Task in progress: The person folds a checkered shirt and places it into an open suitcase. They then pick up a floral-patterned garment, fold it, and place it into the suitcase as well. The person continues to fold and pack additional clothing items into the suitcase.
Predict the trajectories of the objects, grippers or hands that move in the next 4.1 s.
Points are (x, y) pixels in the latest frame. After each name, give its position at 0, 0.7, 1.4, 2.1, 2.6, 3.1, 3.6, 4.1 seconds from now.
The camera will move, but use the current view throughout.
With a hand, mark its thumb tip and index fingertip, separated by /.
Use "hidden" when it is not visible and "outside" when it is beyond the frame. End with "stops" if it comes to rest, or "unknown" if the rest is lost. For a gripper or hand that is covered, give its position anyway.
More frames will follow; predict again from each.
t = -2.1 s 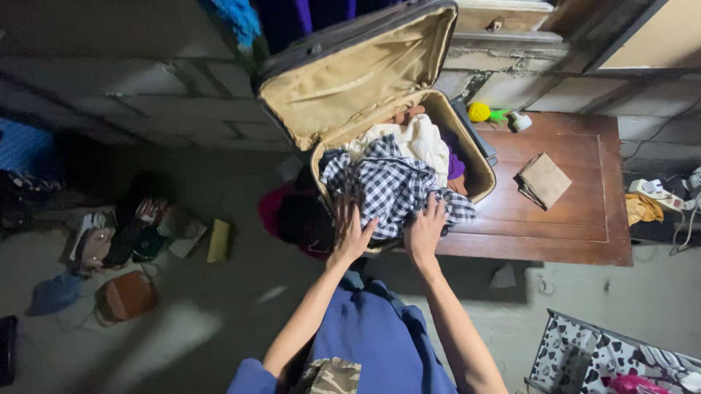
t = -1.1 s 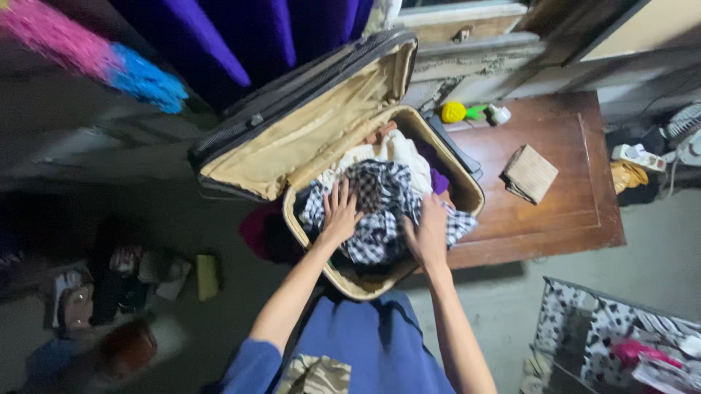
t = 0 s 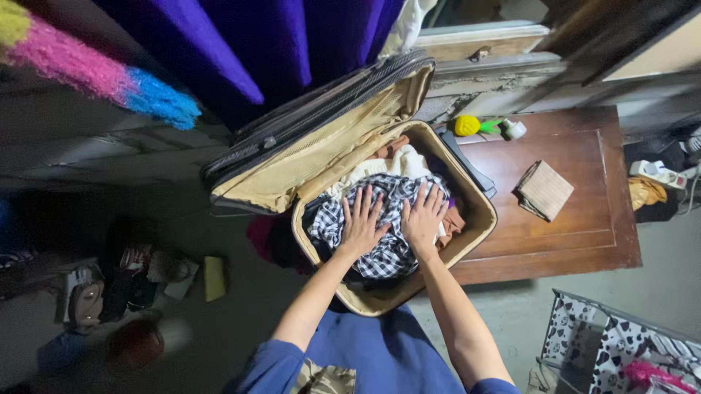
black-and-white checkered shirt: (381, 224) (387, 226) (389, 210) stops
pink and grey patterned garment: (677, 383) (677, 383) (677, 383) (677, 383) (677, 383) (677, 383) (677, 383) outside
left hand: (390, 222)/(380, 192) (387, 220)/(379, 198) (400, 307)/(402, 279) (501, 388)/(512, 382) (540, 382)/(564, 379) (614, 385)/(633, 390) (697, 383)/outside outside
right hand: (405, 201)/(426, 182) (407, 229)/(429, 205) (437, 334)/(467, 319) outside outside outside outside outside

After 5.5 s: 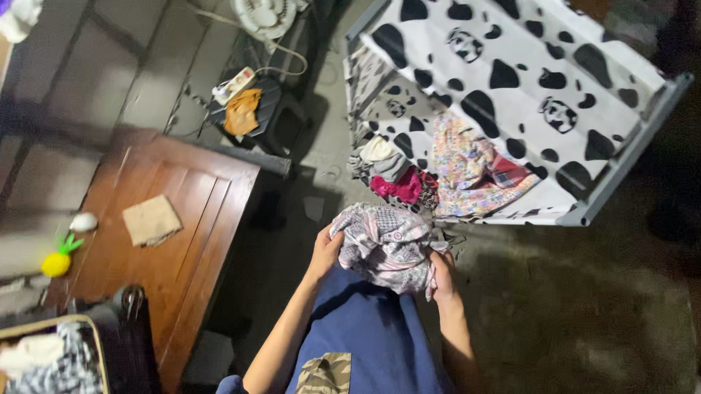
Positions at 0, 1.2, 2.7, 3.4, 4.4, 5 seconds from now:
pink and grey patterned garment: (386, 247) (343, 351) outside (213, 347) (199, 267) (199, 260)
left hand: (344, 232)/(351, 225) outside/(295, 387) outside outside (190, 282)/(187, 276) (167, 269)/(173, 267)
right hand: (430, 250)/(427, 243) (363, 359)/(351, 359) (366, 342)/(357, 331) (233, 359)/(192, 342) (206, 248)/(200, 250) (209, 220)/(204, 221)

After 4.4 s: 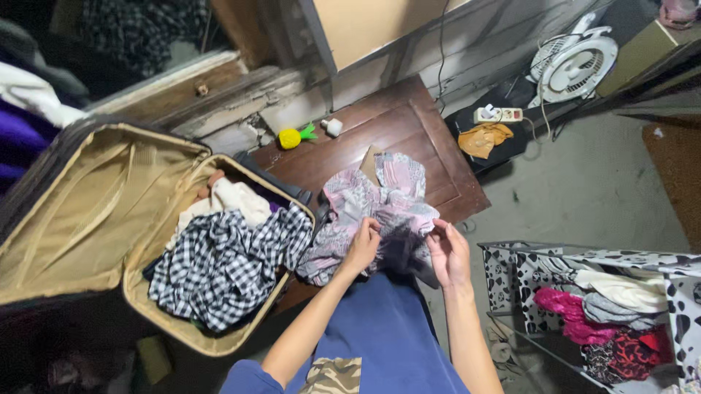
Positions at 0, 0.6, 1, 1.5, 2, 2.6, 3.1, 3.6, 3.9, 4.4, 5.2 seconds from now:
pink and grey patterned garment: (370, 217) (376, 208) (380, 208) (380, 210) (401, 211) (404, 198) (410, 190) (410, 195) (401, 197) (392, 201) (421, 231)
left hand: (376, 227)/(376, 221) (374, 203)/(377, 205) (337, 198)/(342, 201) (406, 242)/(393, 228) (393, 241)/(384, 228) (361, 200)/(368, 189) (362, 213)/(363, 207) (369, 218)/(370, 217) (358, 223)/(346, 200) (345, 239)/(343, 234) (412, 218)/(418, 220)
right hand: (450, 226)/(437, 221) (460, 205)/(444, 199) (409, 223)/(412, 217) (457, 183)/(442, 177) (519, 186)/(496, 174) (448, 201)/(450, 179) (464, 202)/(458, 196) (416, 238)/(415, 228) (407, 217)/(431, 193) (386, 206)/(387, 200) (450, 237)/(440, 228)

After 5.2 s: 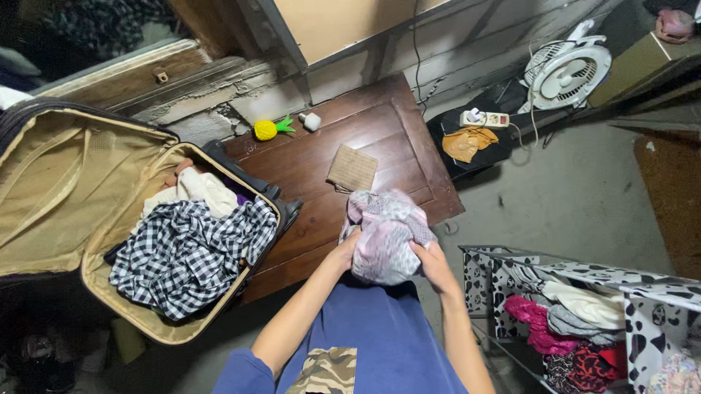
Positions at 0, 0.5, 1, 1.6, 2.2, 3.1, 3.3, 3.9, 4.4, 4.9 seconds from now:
pink and grey patterned garment: (386, 235) (387, 244) (390, 291) (302, 320) (164, 256) (184, 217) (190, 214) (163, 230) (176, 210) (162, 210)
left hand: (378, 222)/(386, 223) (381, 236)/(393, 240) (326, 253)/(349, 246) (296, 313)/(298, 297) (168, 307)/(137, 293) (195, 244)/(170, 222) (183, 239)/(174, 211) (134, 245)/(137, 213) (195, 215)/(180, 194) (200, 216)/(183, 199)
right hand: (412, 245)/(405, 234) (408, 243)/(410, 237) (431, 272)/(414, 240) (319, 300)/(314, 286) (226, 268)/(221, 254) (209, 192)/(200, 177) (206, 197)/(205, 176) (215, 249)/(225, 248) (216, 198)/(230, 191) (182, 180)/(168, 157)

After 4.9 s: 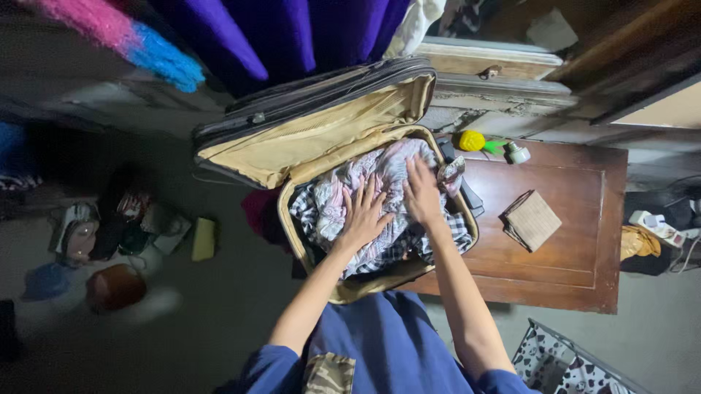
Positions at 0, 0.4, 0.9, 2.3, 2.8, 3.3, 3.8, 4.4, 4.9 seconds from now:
pink and grey patterned garment: (375, 199) (378, 201) (402, 198) stops
left hand: (393, 216)/(384, 191) (385, 227)/(364, 196) (387, 293)/(376, 251) outside outside outside outside outside outside
right hand: (407, 181)/(413, 155) (408, 200)/(417, 185) (409, 275)/(430, 253) outside outside outside outside outside outside

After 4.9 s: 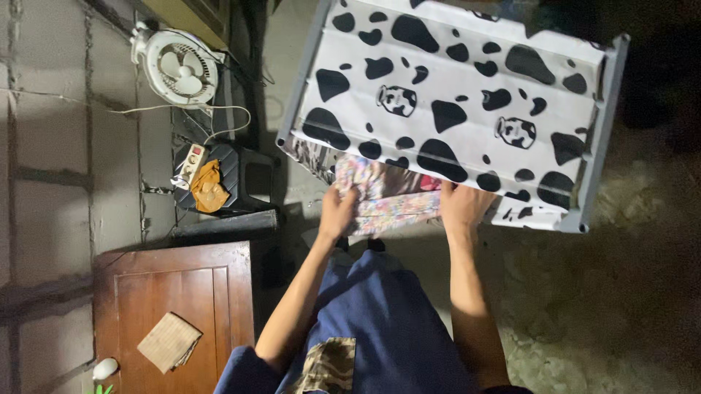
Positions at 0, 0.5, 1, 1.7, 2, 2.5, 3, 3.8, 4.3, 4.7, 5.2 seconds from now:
multicolored floral garment: (383, 197) (369, 220) (365, 223) (384, 293) (404, 311) outside outside outside outside outside outside
left hand: (354, 189)/(354, 182) (335, 221)/(341, 218) (349, 245)/(354, 239) (377, 320)/(380, 306) (398, 352)/(401, 340) outside outside outside outside outside outside
right hand: (447, 173)/(462, 161) (438, 179)/(453, 169) (399, 208)/(423, 174) (402, 295)/(399, 282) (440, 305)/(434, 303) outside outside outside outside outside outside

